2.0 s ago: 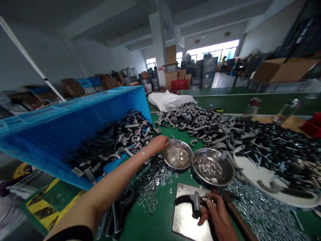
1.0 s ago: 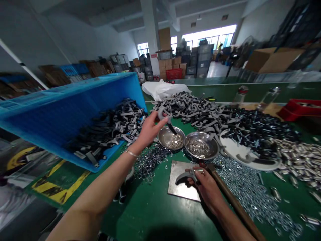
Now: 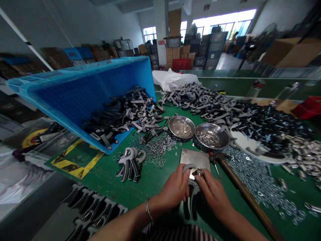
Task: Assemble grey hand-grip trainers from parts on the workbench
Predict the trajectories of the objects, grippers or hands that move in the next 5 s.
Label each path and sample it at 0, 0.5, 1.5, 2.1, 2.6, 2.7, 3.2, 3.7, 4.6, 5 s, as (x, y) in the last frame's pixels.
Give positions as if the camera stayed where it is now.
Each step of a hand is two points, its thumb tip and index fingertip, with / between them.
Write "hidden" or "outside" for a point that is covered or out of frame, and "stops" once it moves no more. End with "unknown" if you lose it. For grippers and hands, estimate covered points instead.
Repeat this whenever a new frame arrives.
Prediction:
grey and black grip handle with spring: (195, 195) (198, 209) hidden (192, 171) (192, 171) (192, 171) (192, 172) (191, 171) (197, 169) (195, 178)
grey hooked grip handle: (185, 181) (195, 191) (188, 162) (188, 162) (188, 162) (188, 162) (195, 163) (196, 161) (195, 159) (205, 175)
claw hammer with wooden handle: (240, 187) (240, 187) hidden hidden hidden hidden (239, 178) (240, 175) (246, 176) (249, 175)
left hand: (191, 171)/(192, 172) (197, 196)/(198, 188) (206, 134)/(208, 136) (182, 156)/(184, 157) (178, 155)/(180, 153) (181, 155)/(183, 153) (194, 157)/(196, 156) (195, 161)/(193, 163) (197, 169)/(193, 151) (197, 172)/(192, 161)
right hand: (196, 177)/(195, 180) (197, 190)/(189, 186) (209, 136)/(210, 134) (213, 159)/(211, 161) (204, 158)/(206, 161) (203, 158)/(204, 159) (229, 170)/(234, 171) (233, 174)/(231, 168) (236, 170)/(234, 176) (218, 158)/(222, 161)

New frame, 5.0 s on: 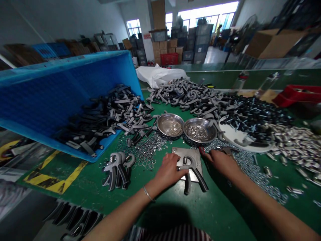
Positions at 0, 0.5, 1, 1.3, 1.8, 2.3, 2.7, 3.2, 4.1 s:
grey and black grip handle with spring: (186, 177) (187, 169) (182, 167) (182, 169) (182, 174) (182, 171) (182, 171) (181, 176) (180, 181)
grey hooked grip handle: (197, 172) (198, 180) (194, 177) (195, 181) (193, 172) (192, 170) (192, 170) (192, 172) (192, 176)
red-handled screwdriver: (204, 155) (204, 148) (198, 154) (190, 153) (206, 153) hidden hidden hidden (208, 166)
left hand: (187, 171)/(182, 160) (188, 175)/(185, 162) (185, 170)/(180, 163) (185, 169)/(180, 163) (181, 155)/(177, 148) unknown
right hand: (208, 154)/(211, 156) (201, 147)/(202, 148) (192, 154)/(194, 156) (184, 155)/(187, 156) (204, 154)/(207, 154) (172, 131)/(174, 128) (172, 129)/(173, 128) (188, 147)/(189, 149) (198, 177)/(186, 168)

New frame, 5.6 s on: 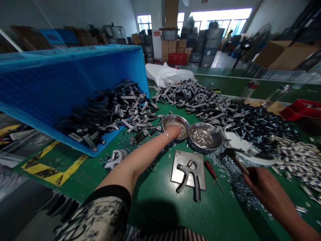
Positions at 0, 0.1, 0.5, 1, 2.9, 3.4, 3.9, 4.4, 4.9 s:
grey and black grip handle with spring: (185, 176) (185, 176) (185, 176) (185, 178) (124, 174) hidden hidden hidden hidden
grey hooked grip handle: (196, 179) (196, 179) (196, 179) (201, 180) (131, 170) hidden hidden hidden hidden
claw hammer with wooden handle: (249, 175) (250, 177) (213, 187) (235, 192) hidden (234, 209) (235, 196) stops
grey and black short grip handle: hidden hidden hidden hidden hidden hidden (111, 121) (186, 151) (183, 150)
steel coil spring: hidden hidden hidden hidden hidden hidden hidden (266, 179) (224, 155)
right hand: (241, 177)/(245, 177) (241, 180)/(244, 179) (213, 188)/(214, 196) (231, 192)/(222, 198) unknown

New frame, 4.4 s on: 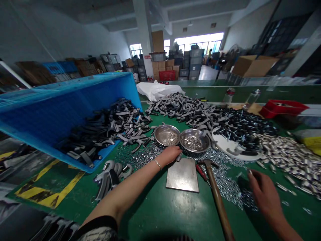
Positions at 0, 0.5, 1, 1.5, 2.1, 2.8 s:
grey and black short grip handle: (178, 157) (174, 156) (176, 185) (179, 192) (177, 190) (136, 193)
steel coil spring: (250, 173) (212, 155) (190, 188) (192, 184) (187, 183) (138, 178)
left hand: (177, 153)/(181, 154) (173, 156)/(177, 154) (190, 185)/(188, 183) (182, 197)/(184, 187) (182, 197)/(182, 182) (142, 178)/(144, 183)
right hand: (248, 177)/(246, 173) (210, 157)/(209, 156) (194, 187)/(194, 190) (193, 186)/(191, 184) (184, 185)/(185, 182) (156, 155)/(157, 158)

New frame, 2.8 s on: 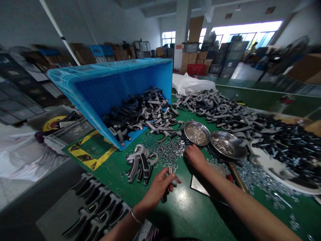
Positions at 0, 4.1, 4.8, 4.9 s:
grey and black short grip handle: (168, 185) (211, 198) (208, 200) (207, 200)
steel coil spring: (171, 171) (209, 186) (207, 188) (206, 187)
black adjusting screw: hidden (222, 210) (215, 205) (213, 204)
left hand: (176, 172)/(175, 177) (221, 193)/(215, 191) (215, 193)/(212, 197) (215, 193)/(212, 197)
right hand: (185, 153)/(186, 156) (231, 202)/(215, 212) (220, 205)/(213, 219) (218, 209)/(215, 213)

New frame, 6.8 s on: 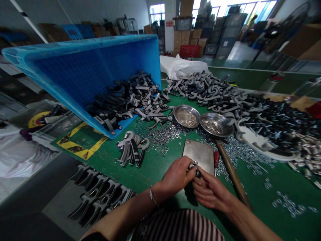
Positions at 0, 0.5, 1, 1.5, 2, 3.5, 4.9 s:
claw hammer with wooden handle: (232, 173) (232, 173) (232, 173) (232, 173) (232, 173) (222, 167) (248, 177)
grey and black short grip handle: (193, 171) (188, 170) (191, 170) (201, 170) (200, 166) (196, 153) (198, 156)
steel coil spring: (193, 165) (185, 162) (190, 162) (201, 165) (197, 156) (203, 157) (206, 156)
black adjusting screw: (198, 174) (192, 173) (196, 173) (207, 172) (207, 168) hidden hidden
left hand: (195, 166)/(191, 170) (191, 164)/(189, 168) (195, 166)/(193, 169) (205, 164)/(206, 164) (204, 161)/(205, 163) (221, 123)/(218, 126) (203, 147)/(201, 149)
right hand: (196, 167)/(198, 186) (195, 173)/(194, 184) (196, 175)/(194, 183) (208, 166)/(206, 181) (207, 173)/(205, 180) (227, 174)/(228, 169) (233, 156)/(228, 162)

